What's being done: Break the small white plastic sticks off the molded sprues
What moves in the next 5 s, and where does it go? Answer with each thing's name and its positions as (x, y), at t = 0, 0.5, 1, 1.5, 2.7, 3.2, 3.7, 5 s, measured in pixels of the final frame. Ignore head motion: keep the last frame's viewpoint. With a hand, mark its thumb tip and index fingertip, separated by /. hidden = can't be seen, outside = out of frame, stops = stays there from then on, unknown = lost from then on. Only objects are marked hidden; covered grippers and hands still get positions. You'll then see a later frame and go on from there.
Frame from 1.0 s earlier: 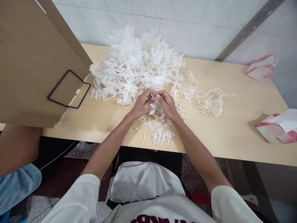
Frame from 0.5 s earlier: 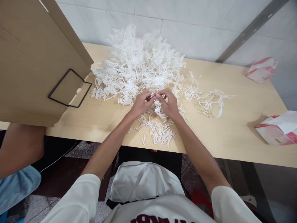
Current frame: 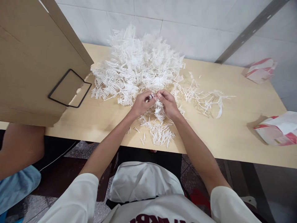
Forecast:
left hand: (159, 97)/(155, 101) (154, 93)/(152, 95) (154, 97)/(154, 100) (159, 97)/(155, 101) (155, 99)/(155, 99) (153, 104)/(155, 104) (158, 104)/(159, 104) (156, 94)/(152, 96)
right hand: (158, 94)/(158, 97) (164, 89)/(163, 89) (155, 98)/(155, 99) (156, 98)/(156, 102) (157, 98)/(157, 97) (159, 102)/(158, 104) (161, 103)/(159, 104) (160, 95)/(160, 101)

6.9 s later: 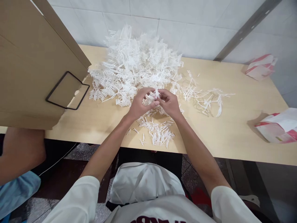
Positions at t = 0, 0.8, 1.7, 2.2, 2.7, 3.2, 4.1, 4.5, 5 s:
white plastic sprue with small sticks: (155, 98) (154, 101) (154, 102) (154, 103) (154, 103) (156, 99) (152, 105) stops
left hand: (158, 102)/(155, 91) (153, 92)/(149, 100) (158, 98)/(154, 100) (156, 97)/(154, 98) (156, 96)/(154, 98) (152, 93)/(150, 95) (158, 99)/(154, 101) (156, 96)/(151, 99) (157, 96)/(154, 96)
right hand: (154, 98)/(155, 95) (157, 94)/(156, 91) (156, 95)/(155, 95) (157, 93)/(156, 94) (157, 95)/(155, 94) (177, 82)/(171, 83) (155, 96)/(157, 102) (159, 96)/(161, 101) (154, 95)/(156, 96)

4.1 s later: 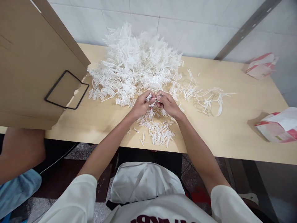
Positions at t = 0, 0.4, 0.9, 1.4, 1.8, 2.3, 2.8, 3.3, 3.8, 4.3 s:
left hand: (158, 98)/(154, 100) (156, 96)/(151, 98) (157, 95)/(154, 96) (159, 98)/(154, 99) (151, 91)/(148, 92) (156, 96)/(153, 98) (158, 99)/(154, 101) (159, 98)/(156, 99) (156, 97)/(151, 101) (151, 99)/(144, 103)
right hand: (155, 95)/(157, 101) (159, 95)/(161, 100) (155, 95)/(156, 95) (154, 98)/(156, 101) (160, 93)/(158, 97) (152, 99)/(153, 100) (153, 103)/(156, 104) (156, 94)/(158, 95) (155, 96)/(156, 97) (155, 99)/(154, 100)

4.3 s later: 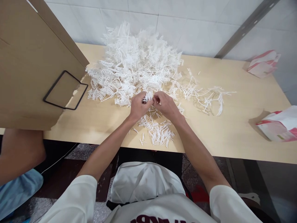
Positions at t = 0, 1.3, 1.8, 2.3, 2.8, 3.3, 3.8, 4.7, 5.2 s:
white plastic sprue with small sticks: (150, 100) (152, 101) (154, 103) (154, 102) (153, 102) (155, 104) (153, 101) (152, 100) (155, 101)
left hand: (151, 99)/(143, 103) (155, 97)/(153, 98) (155, 105)/(156, 103) (158, 102)/(156, 102) (155, 102)/(155, 101) (157, 105)/(154, 104) (156, 96)/(154, 95) (156, 95)/(150, 92) (158, 99)/(158, 93)
right hand: (155, 99)/(154, 100) (155, 99)/(154, 100) (159, 102)/(160, 104) (159, 100)/(161, 104) (158, 101)/(157, 103) (161, 104)/(159, 106) (155, 97)/(155, 100) (158, 93)/(158, 94) (155, 94)/(157, 97)

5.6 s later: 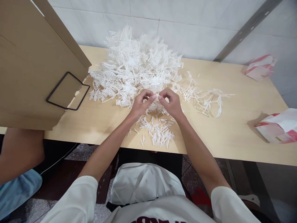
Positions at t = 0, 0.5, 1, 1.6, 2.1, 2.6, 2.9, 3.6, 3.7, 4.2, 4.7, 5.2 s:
left hand: (157, 96)/(154, 97) (157, 98)/(156, 100) (154, 95)/(152, 95) (157, 98)/(155, 101) (155, 99)/(154, 101) (148, 98)/(148, 102) (151, 93)/(151, 94) (154, 95)/(154, 97) (155, 95)/(153, 95) (153, 95)/(151, 95) (153, 95)/(152, 94) (155, 95)/(150, 92)
right hand: (158, 96)/(161, 99) (155, 98)/(157, 101) (156, 98)/(155, 96) (157, 96)/(159, 99) (155, 98)/(157, 101) (160, 99)/(161, 102) (160, 97)/(158, 98) (155, 97)/(157, 94) (154, 97)/(156, 93) (154, 98)/(154, 94) (153, 99)/(156, 97) (152, 98)/(154, 99)

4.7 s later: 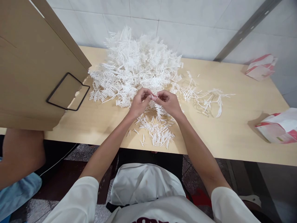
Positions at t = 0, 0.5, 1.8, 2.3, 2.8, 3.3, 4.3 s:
left hand: (152, 95)/(151, 94) (154, 96)/(150, 92) (144, 88)/(144, 90) (158, 98)/(154, 99) (150, 100)/(154, 102) (152, 105)/(150, 106) (149, 94)/(152, 96)
right hand: (152, 99)/(156, 97) (152, 98)/(154, 99) (158, 93)/(161, 96) (154, 98)/(156, 96) (157, 102)/(156, 100) (155, 106)/(154, 107) (155, 98)/(154, 92)

